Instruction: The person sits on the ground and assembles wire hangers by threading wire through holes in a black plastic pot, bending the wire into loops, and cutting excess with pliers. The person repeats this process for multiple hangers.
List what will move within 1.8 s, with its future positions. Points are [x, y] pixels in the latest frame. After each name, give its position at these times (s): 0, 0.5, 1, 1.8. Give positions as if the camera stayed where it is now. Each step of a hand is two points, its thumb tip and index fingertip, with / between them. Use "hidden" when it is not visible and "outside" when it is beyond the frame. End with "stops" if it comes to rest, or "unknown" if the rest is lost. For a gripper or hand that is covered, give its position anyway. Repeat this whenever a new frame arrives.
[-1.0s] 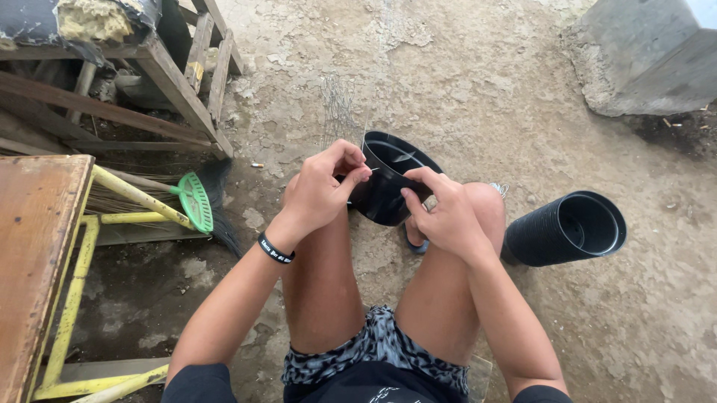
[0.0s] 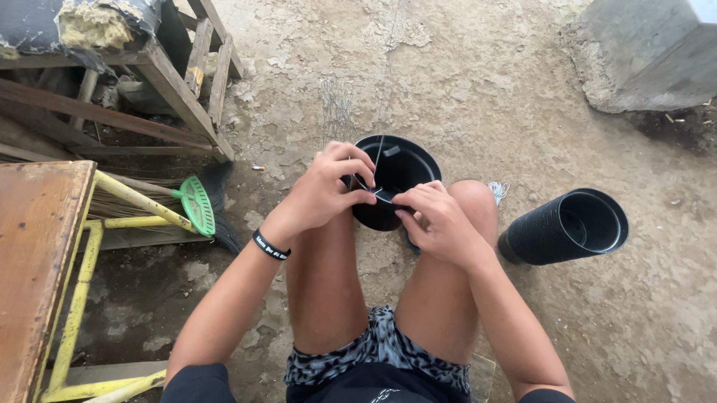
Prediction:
thin metal hanger wire: [382, 137] [394, 122] [393, 122] [402, 149]
left hand: [374, 197]/[366, 184] [377, 208]/[376, 198] [377, 210]/[374, 201] [396, 215]/[393, 206]
right hand: [399, 215]/[396, 203] [409, 219]/[405, 207] [410, 226]/[404, 215] [400, 195]/[399, 188]

